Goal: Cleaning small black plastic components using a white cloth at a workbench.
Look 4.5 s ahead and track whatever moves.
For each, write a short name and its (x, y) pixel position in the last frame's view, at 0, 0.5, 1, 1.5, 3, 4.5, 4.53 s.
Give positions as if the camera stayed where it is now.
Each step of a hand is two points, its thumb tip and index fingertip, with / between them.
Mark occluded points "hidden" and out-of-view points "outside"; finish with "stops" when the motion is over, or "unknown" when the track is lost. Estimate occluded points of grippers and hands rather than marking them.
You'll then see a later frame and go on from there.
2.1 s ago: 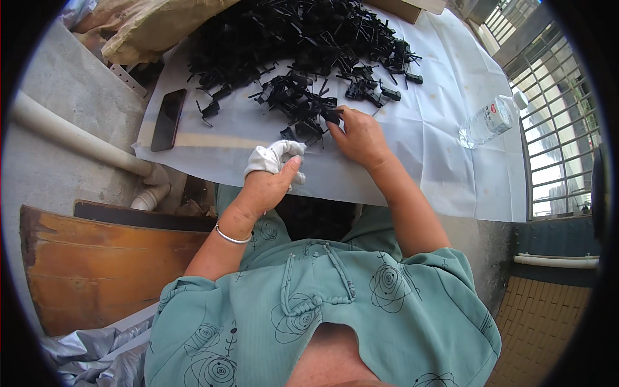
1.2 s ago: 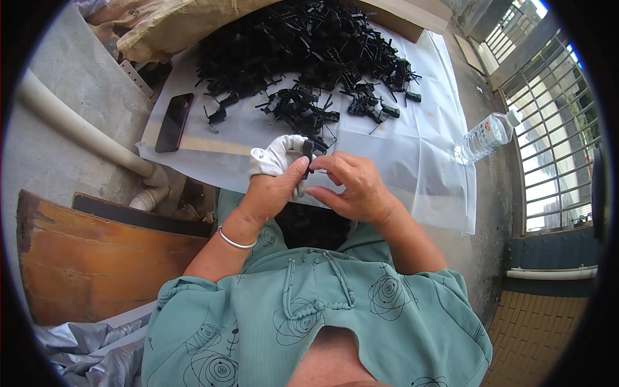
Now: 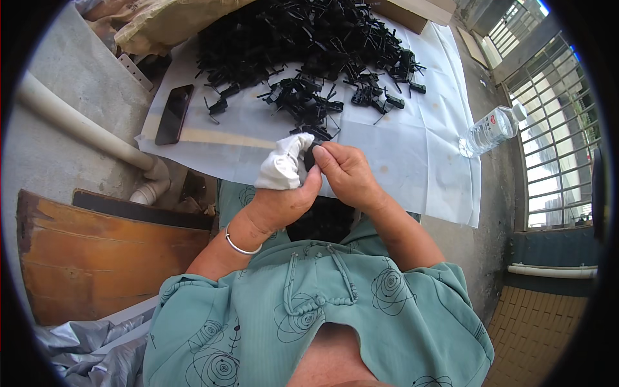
black plastic component: (311, 155) (304, 154) (307, 164) (310, 178) hidden hidden hidden
black plastic component: hidden hidden hidden (322, 139) (311, 161) (300, 182) (300, 182)
left hand: (315, 166)/(310, 146) (305, 160)/(313, 140) (308, 173)/(314, 157) (308, 156)/(307, 143) (313, 168)/(312, 150) (296, 174)/(291, 153) (294, 170)/(289, 151)
right hand: (315, 153)/(318, 166) (318, 163)/(323, 160) (311, 168)/(318, 178) (339, 141)/(335, 135) (313, 163)/(315, 174) (320, 146)/(327, 148) (319, 145)/(325, 145)

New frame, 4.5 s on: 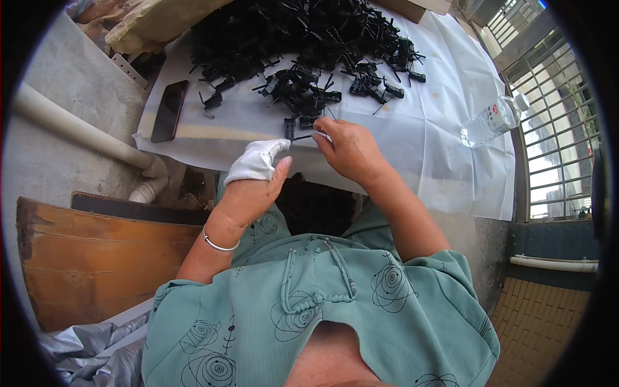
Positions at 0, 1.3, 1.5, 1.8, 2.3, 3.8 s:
small trimming knife: (322, 135) hidden hidden hidden hidden (318, 120)
black plastic component: (308, 122) (328, 120) (341, 124) (345, 123) (341, 157) hidden
left hand: (290, 162)/(285, 143) (324, 133)/(328, 113) (341, 140)/(347, 120) (341, 138)/(346, 116) (332, 147)/(333, 123) (286, 128)/(290, 126)
right hand: (316, 136)/(322, 136) (344, 142)/(341, 145) (353, 144)/(344, 154) (362, 145)/(349, 151) (370, 174)/(375, 162) (318, 123)/(320, 121)

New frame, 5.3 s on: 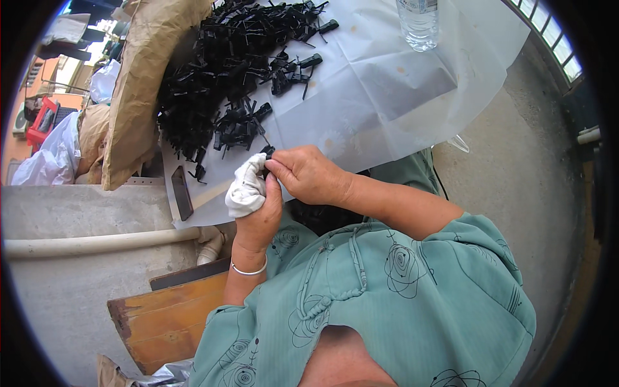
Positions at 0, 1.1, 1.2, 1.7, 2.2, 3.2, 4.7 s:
black plastic component: (266, 164) (261, 178) (268, 186) hidden hidden hidden hidden
black plastic component: hidden (262, 154) (262, 154) (268, 154) (253, 177) (259, 176) (258, 197)
left hand: (270, 172)/(265, 159) (267, 182)/(266, 165) (276, 192)/(273, 173) (265, 173)/(269, 166) (256, 171)/(264, 164) (266, 178)/(257, 164) (267, 192)/(263, 173)
right hand: (267, 165)/(278, 170) (269, 180)/(277, 183) (274, 186)/(283, 188) (271, 141)/(287, 133) (265, 182)/(257, 178) (266, 166)/(277, 174) (254, 143)/(265, 135)

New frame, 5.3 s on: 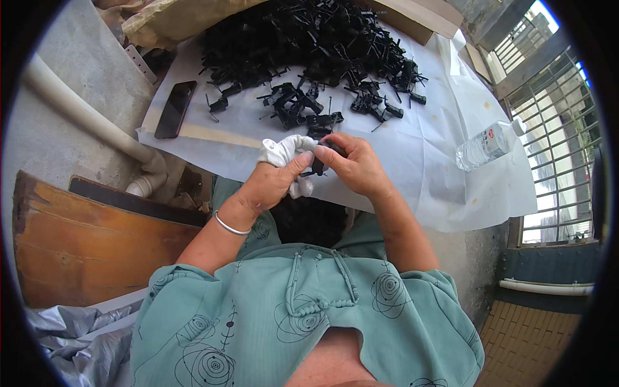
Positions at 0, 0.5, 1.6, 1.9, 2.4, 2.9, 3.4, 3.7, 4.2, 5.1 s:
small trimming knife: (334, 147) (334, 149) (334, 169) (327, 161) (342, 160) (336, 166) (329, 174) hidden hidden (314, 160)
black plastic component: (318, 163) (316, 159) (300, 158) (304, 160) (305, 180) hidden hidden hidden hidden hidden
black plastic component: hidden (323, 133) (323, 133) (323, 133) (323, 133) (307, 137) (297, 160) (307, 170) (305, 167) (297, 165)
left hand: (310, 156)/(312, 145) (310, 161)/(314, 145) (301, 158)/(307, 141) (305, 171)/(316, 155) (308, 182)/(313, 159) (295, 144)/(294, 136) (300, 152)/(295, 139) (308, 174)/(306, 157) (309, 176)/(312, 158) (302, 173)/(301, 154)
right hand: (317, 150)/(321, 147) (311, 152)/(326, 155) (318, 172)/(319, 164) (315, 165)/(320, 159) (324, 156)/(326, 167) (327, 150)/(327, 146) (317, 174)/(325, 165) (312, 189)/(319, 189) (317, 165)/(323, 171) (315, 169)/(313, 178)

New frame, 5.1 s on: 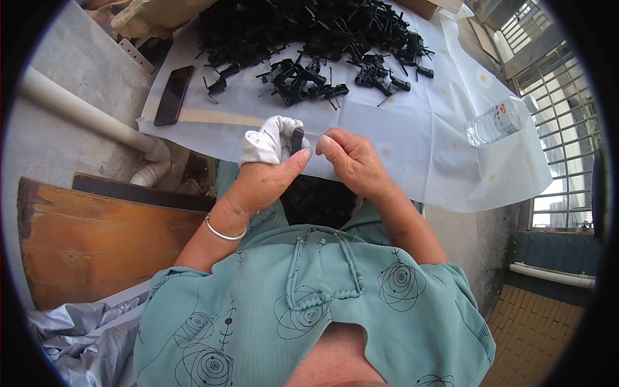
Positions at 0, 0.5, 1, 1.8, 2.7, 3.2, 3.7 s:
small trimming knife: (315, 135) (336, 147) hidden hidden hidden hidden (322, 156)
black plastic component: (297, 141) (308, 149) (303, 145) hidden hidden hidden hidden
black plastic component: hidden hidden hidden (327, 100) (323, 158) (309, 145) (296, 133)
left hand: (303, 150)/(301, 129) (306, 158)/(321, 139) (304, 156)/(309, 138) (297, 135)/(305, 127) (316, 164)/(324, 139) (310, 155)/(310, 130) (301, 139)/(300, 120)
right hand: (316, 145)/(315, 155) (315, 149)/(320, 145) (306, 151)/(311, 158) (323, 107)/(335, 112) (304, 154)/(329, 140) (314, 148)/(317, 158) (319, 156)/(320, 154)

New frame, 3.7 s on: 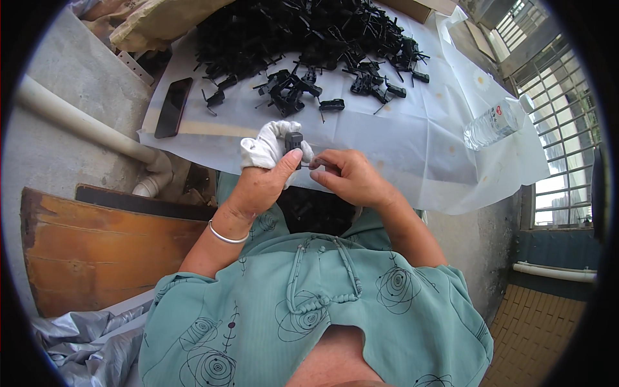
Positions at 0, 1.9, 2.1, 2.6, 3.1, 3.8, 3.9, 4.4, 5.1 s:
small trimming knife: (320, 166) (333, 143) (331, 146) (326, 152) (321, 157) (316, 119) (316, 117) (313, 97) (354, 118)
black plastic component: (332, 104) (312, 144) (311, 142) (304, 147) (282, 138) (296, 151) (295, 151) hidden hidden
black plastic component: hidden hidden hidden hidden hidden hidden hidden (302, 95) (333, 115)
left hand: (298, 150)/(297, 131) (311, 153)/(313, 137) (308, 153)/(309, 134) (304, 157)/(305, 135) (287, 142)/(290, 123) (298, 160)/(302, 145) (298, 160)/(302, 144) (293, 157)/(295, 145) (291, 133)/(316, 135)
right hand: (316, 166)/(318, 164) (318, 141)/(325, 150) (318, 148)/(320, 158) (308, 147)/(311, 162) (313, 162)/(316, 158) (301, 154)/(306, 165) (301, 153)/(305, 164) (307, 97)/(318, 92) (347, 122)/(349, 109)

